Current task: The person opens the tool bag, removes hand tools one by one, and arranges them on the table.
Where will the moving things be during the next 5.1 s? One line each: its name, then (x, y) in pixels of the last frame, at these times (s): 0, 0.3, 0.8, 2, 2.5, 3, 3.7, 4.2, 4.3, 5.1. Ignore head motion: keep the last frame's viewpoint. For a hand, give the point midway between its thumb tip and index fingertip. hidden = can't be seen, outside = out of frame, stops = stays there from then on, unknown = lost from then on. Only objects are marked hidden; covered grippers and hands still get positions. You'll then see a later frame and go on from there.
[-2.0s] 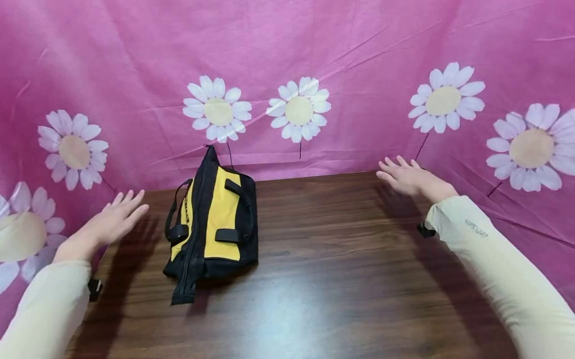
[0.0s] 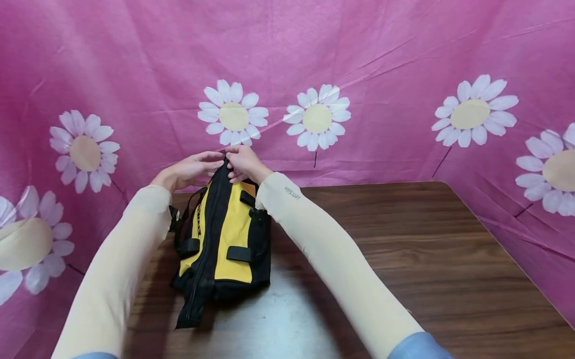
left hand: (226, 158) (225, 163) (225, 167) (220, 158) (220, 155) (219, 163) (211, 159) (213, 172) (213, 184) (200, 218)
right hand: (229, 150) (227, 154) (227, 157) (221, 166) (217, 177) (216, 181) (215, 231) (216, 254) (216, 254) (213, 268)

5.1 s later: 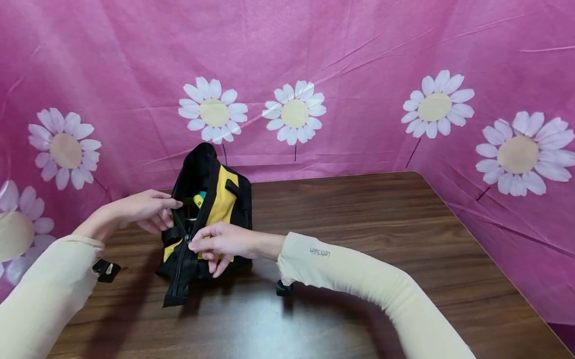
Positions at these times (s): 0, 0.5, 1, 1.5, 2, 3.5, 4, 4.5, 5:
left hand: (182, 210) (167, 208) (149, 199) (151, 194) (162, 198) (138, 204) (143, 202) (139, 205) (134, 207)
right hand: (194, 255) (193, 271) (193, 288) (197, 281) (210, 216) (260, 201) (250, 205) (252, 214) (263, 199)

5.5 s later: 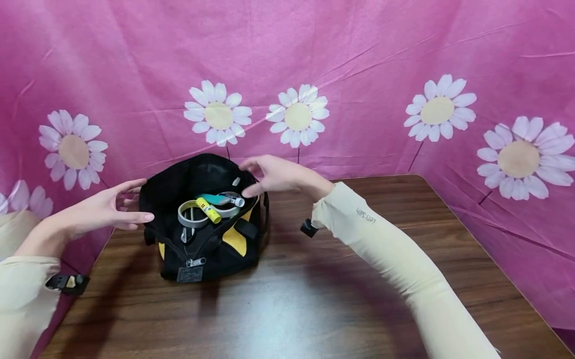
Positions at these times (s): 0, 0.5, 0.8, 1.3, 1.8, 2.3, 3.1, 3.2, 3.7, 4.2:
yellow glue stick: (208, 209) (208, 209) (208, 209) (207, 208) (206, 207) (208, 209) (203, 211) (199, 215) (197, 215) (195, 209)
left hand: (147, 198) (161, 202) (162, 207) (157, 216) (159, 217) (164, 217) (167, 219) stops
right hand: (243, 181) (195, 163) (213, 191) (217, 207) (211, 205) (211, 208) (208, 213) (207, 213) (204, 211) (204, 206)

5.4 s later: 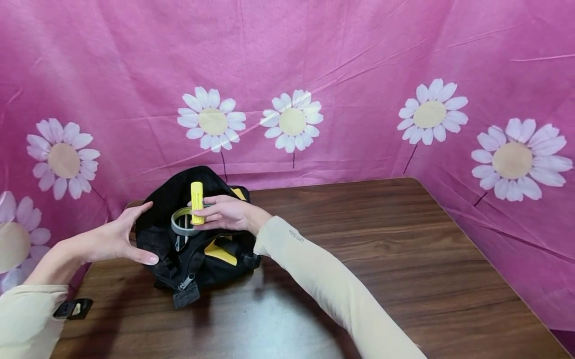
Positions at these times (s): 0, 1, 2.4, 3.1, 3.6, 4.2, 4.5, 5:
yellow glue stick: (198, 202) (257, 184) (265, 214) stops
right hand: (194, 211) (259, 181) (268, 217) (266, 216) (266, 214) stops

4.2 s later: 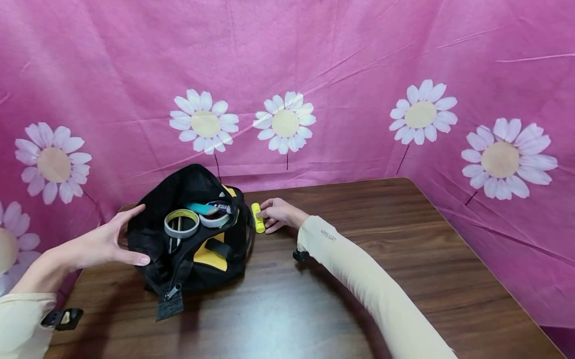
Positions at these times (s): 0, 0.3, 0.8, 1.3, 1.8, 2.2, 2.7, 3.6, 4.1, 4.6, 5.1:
left hand: (145, 231) (145, 231) (145, 231) (146, 229) (146, 228) (147, 227) (148, 219) (152, 223) (149, 224) stops
right hand: (262, 214) (262, 217) (265, 216) (271, 200) (275, 208) (273, 194) (219, 156) (180, 190) (198, 194) (202, 197) (201, 208)

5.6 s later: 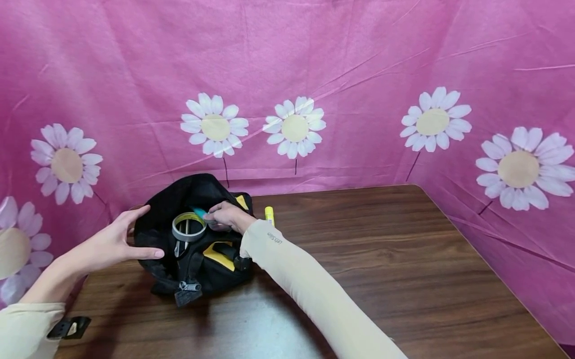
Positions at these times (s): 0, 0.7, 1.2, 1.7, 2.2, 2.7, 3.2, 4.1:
teal utility knife: (204, 215) (204, 216) (196, 219) (195, 214) (195, 209) (191, 207) (204, 191) (261, 166)
right hand: (208, 216) (203, 224) (201, 227) (192, 222) (194, 215) (192, 218) (205, 204) (262, 182)

